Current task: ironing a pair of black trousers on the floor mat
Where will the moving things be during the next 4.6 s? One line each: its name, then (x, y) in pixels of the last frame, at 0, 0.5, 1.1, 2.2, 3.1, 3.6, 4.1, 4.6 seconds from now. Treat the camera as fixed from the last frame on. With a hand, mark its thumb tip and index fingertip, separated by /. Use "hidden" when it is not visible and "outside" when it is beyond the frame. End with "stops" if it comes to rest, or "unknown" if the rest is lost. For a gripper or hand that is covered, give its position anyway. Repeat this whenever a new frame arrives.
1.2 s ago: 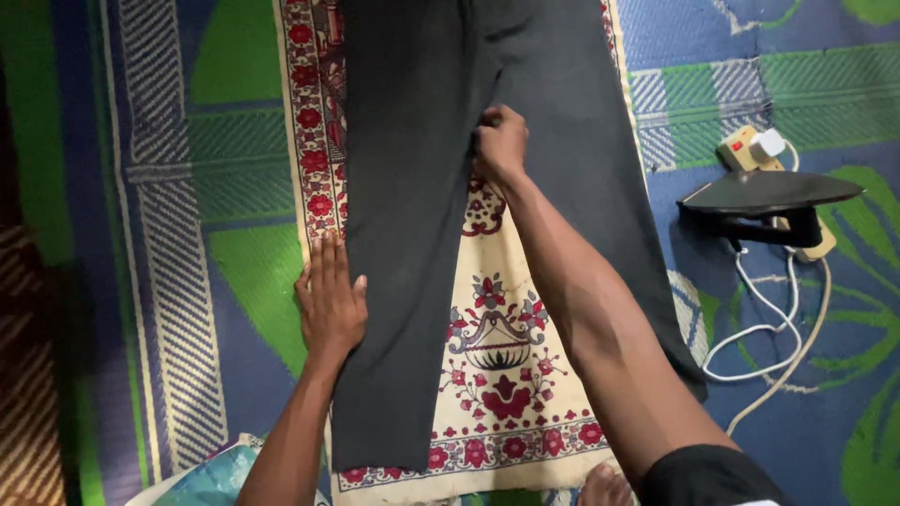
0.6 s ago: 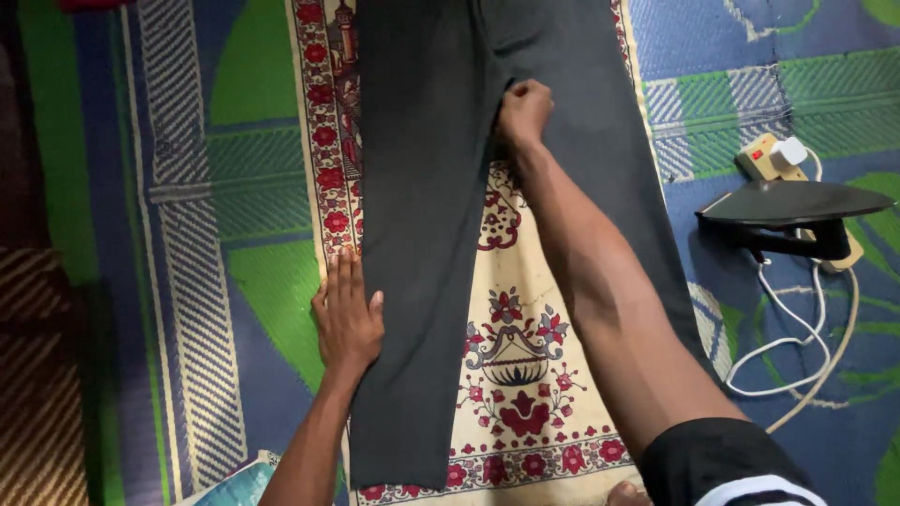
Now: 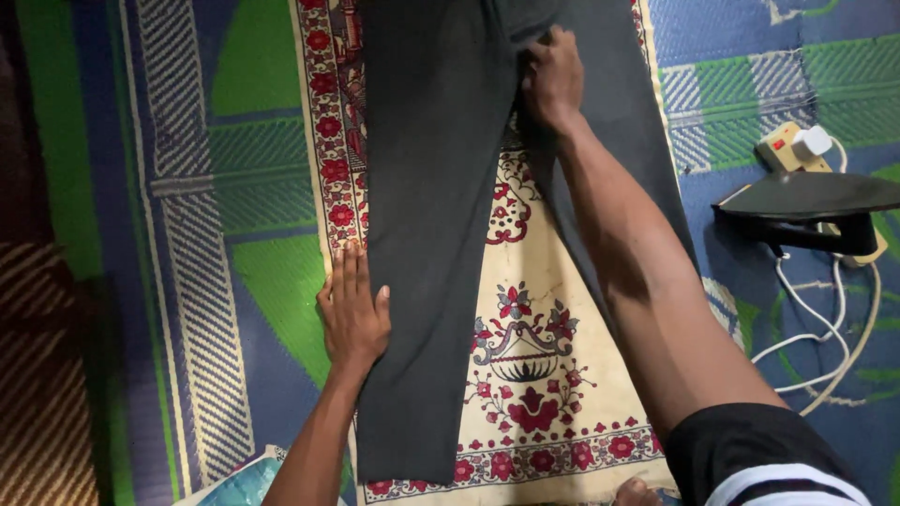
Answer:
right hand: (534, 71)/(526, 50) (524, 93)/(540, 75) (496, 84)/(503, 89) (546, 67)/(548, 64) (518, 125)/(525, 117) (507, 121)/(506, 127) (517, 116)/(522, 119) (526, 64)/(526, 84)

